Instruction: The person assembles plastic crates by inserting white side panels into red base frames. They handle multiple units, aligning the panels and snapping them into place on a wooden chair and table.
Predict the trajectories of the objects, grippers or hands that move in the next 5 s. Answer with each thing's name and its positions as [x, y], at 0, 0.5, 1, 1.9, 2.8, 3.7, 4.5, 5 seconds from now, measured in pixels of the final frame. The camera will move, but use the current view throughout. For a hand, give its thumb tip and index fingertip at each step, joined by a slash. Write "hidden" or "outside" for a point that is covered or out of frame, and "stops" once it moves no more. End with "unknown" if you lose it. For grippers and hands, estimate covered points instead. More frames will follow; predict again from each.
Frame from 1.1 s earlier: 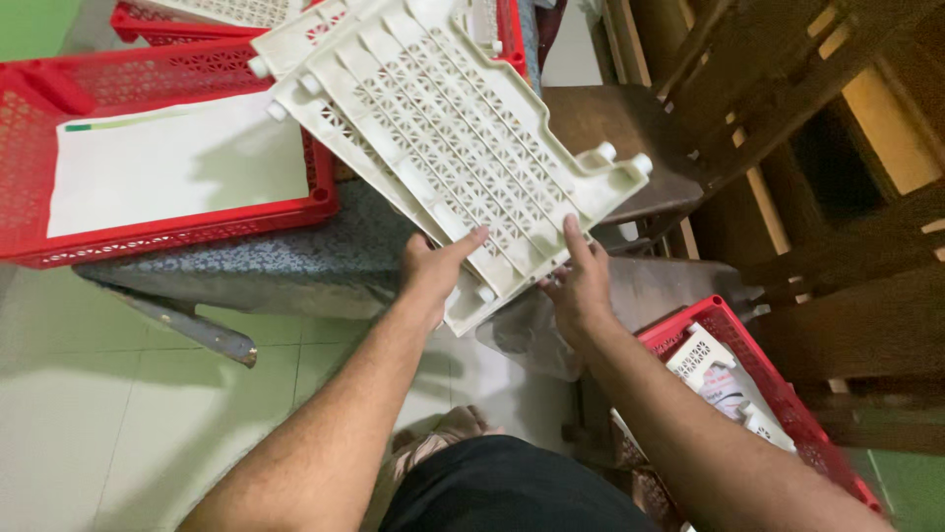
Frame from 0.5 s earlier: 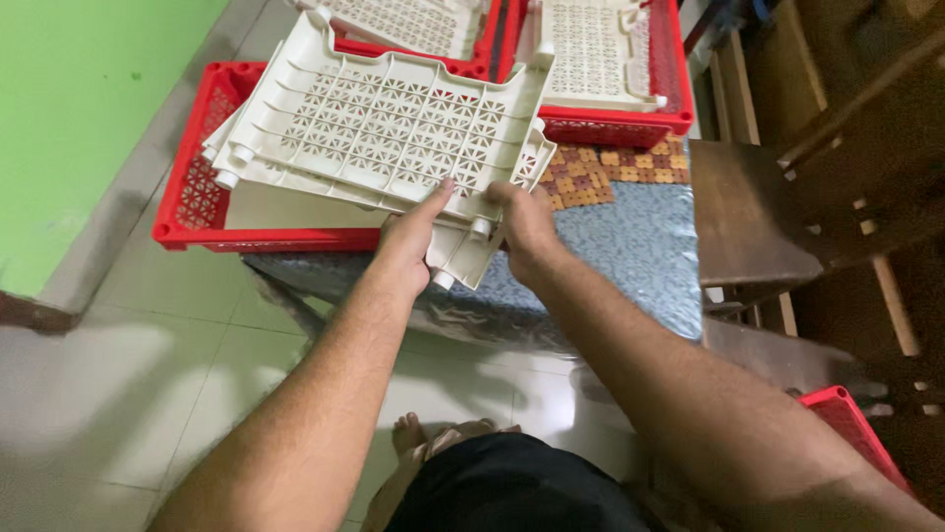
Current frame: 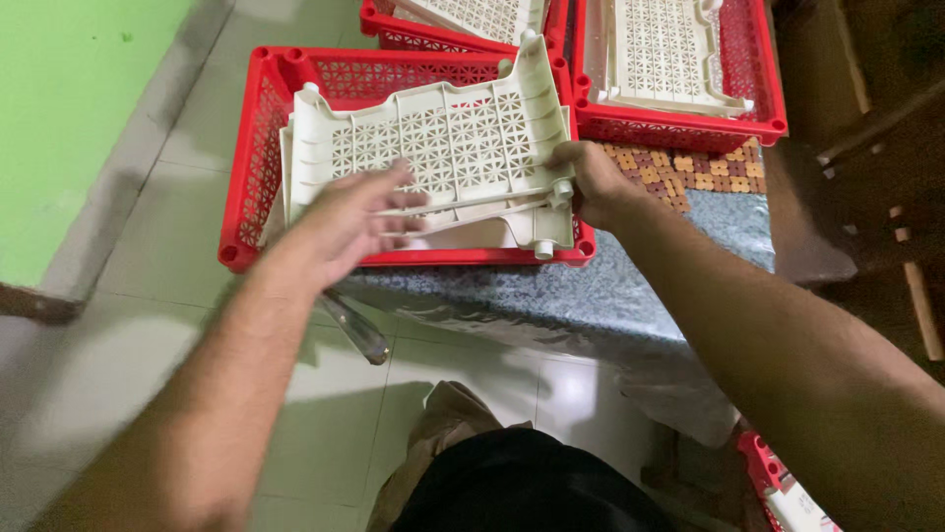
stack of white lattice panels: [428, 157] [425, 183] [420, 187] [416, 216] hidden hidden [357, 156] [357, 156]
red crate with plain white paper liner: [406, 160] [406, 160] [406, 178] [375, 235] stops
red crate with printed bag and two narrow white panels: [783, 488] [783, 488] [783, 488] [783, 488] [783, 488] outside [814, 311] [763, 289]
left hand: [395, 168]/[411, 186] [250, 189]/[186, 175] [241, 194]/[235, 191] [380, 189]/[363, 167] [724, 485]/[710, 461] [723, 474]/[721, 456] [593, 293]/[585, 276] [476, 278]/[453, 285]
right hand: [552, 158]/[535, 162] [541, 178]/[558, 201] [575, 232]/[578, 238] [627, 311]/[618, 313] outside outside [914, 434]/[903, 422] [876, 377]/[861, 378]

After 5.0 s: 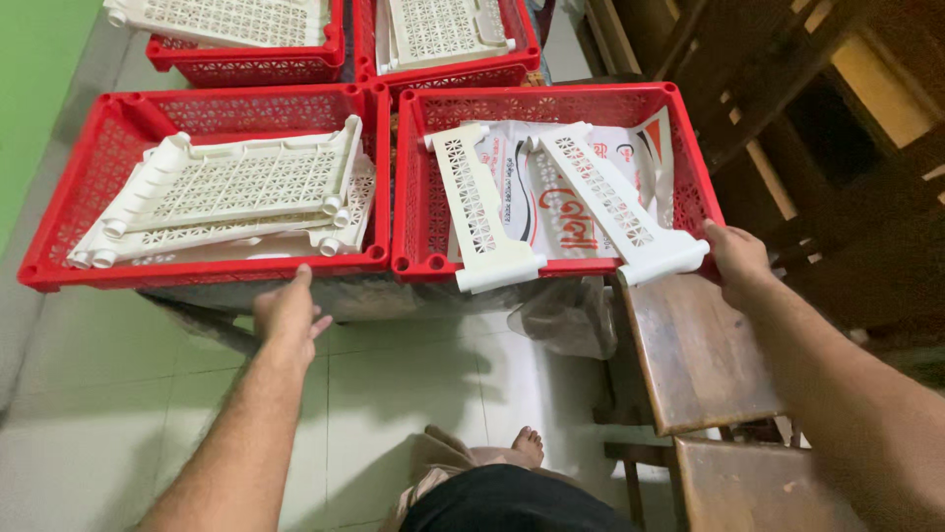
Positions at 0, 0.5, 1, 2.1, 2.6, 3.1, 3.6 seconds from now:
red crate with plain white paper liner: [219, 186] [155, 194] [121, 221] [111, 191] stops
red crate with printed bag and two narrow white panels: [549, 180] [499, 186] [498, 207] [491, 166] stops
left hand: [304, 269]/[300, 285] [212, 270]/[214, 280] [186, 289]/[220, 297] [161, 369]/[213, 364] outside outside outside
right hand: [705, 221]/[703, 228] [657, 235]/[654, 240] [645, 266]/[629, 277] [591, 329]/[552, 328] [424, 269]/[388, 351] [182, 169]/[184, 267] [87, 94]/[83, 209]

